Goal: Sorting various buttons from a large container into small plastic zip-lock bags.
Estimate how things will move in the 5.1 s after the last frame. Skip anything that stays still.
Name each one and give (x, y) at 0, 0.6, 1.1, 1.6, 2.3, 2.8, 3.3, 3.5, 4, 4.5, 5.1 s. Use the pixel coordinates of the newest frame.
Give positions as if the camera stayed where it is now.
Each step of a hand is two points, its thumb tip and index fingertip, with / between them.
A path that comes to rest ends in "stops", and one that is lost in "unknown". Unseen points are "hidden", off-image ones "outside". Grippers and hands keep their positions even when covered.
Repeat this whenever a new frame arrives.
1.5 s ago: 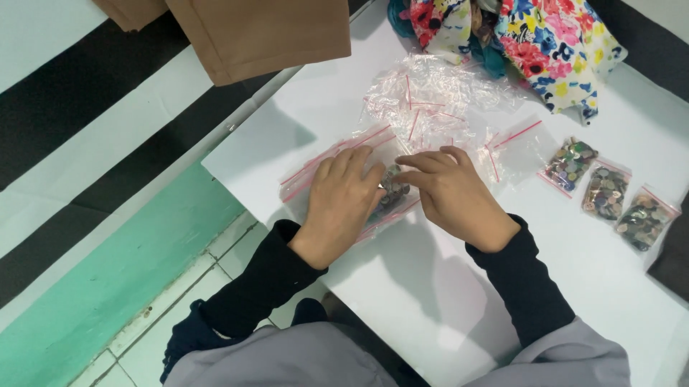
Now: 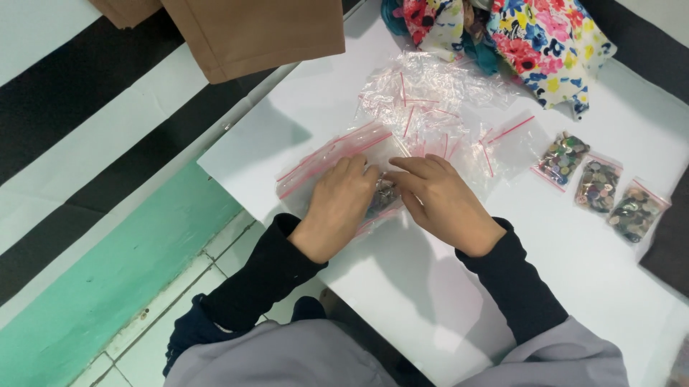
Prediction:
left hand: (365, 185)/(362, 185) (370, 209)/(349, 230) (421, 223)/(433, 212) (474, 261)/(469, 247) (583, 315)/(586, 298) outside (679, 384)/outside outside outside outside outside
right hand: (401, 188)/(387, 178) (405, 196)/(389, 189) (434, 190)/(426, 172) (479, 247)/(475, 234) (604, 320)/(618, 296) outside outside outside outside outside outside

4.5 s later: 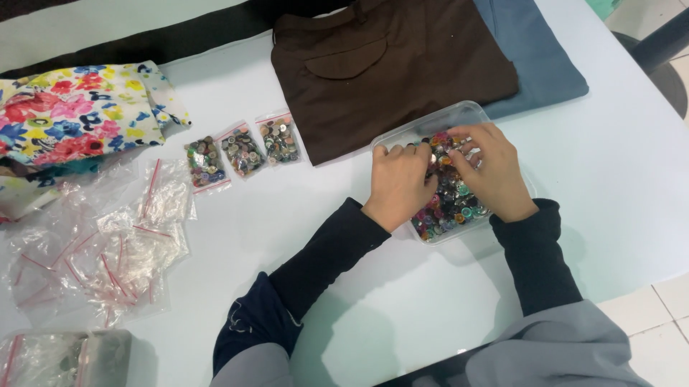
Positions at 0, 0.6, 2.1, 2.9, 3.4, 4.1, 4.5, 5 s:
small black button: hidden hidden hidden hidden hidden (414, 156) (321, 205) (313, 208)
small black button: hidden hidden hidden hidden (441, 163) (471, 147) (405, 176) (336, 207)
left hand: (432, 177)/(426, 161) (414, 172)/(416, 172) (426, 162)/(432, 147) (429, 184)/(426, 189) (433, 171)/(431, 163) (425, 157)/(418, 148) (326, 209)/(323, 201) (318, 214)/(317, 203)
right hand: (454, 153)/(449, 133) (441, 186)/(436, 164) (443, 164)/(438, 161) (464, 150)/(448, 139) (445, 171)/(445, 159) (460, 148)/(473, 144) (345, 290)/(341, 285) (334, 210)/(326, 196)

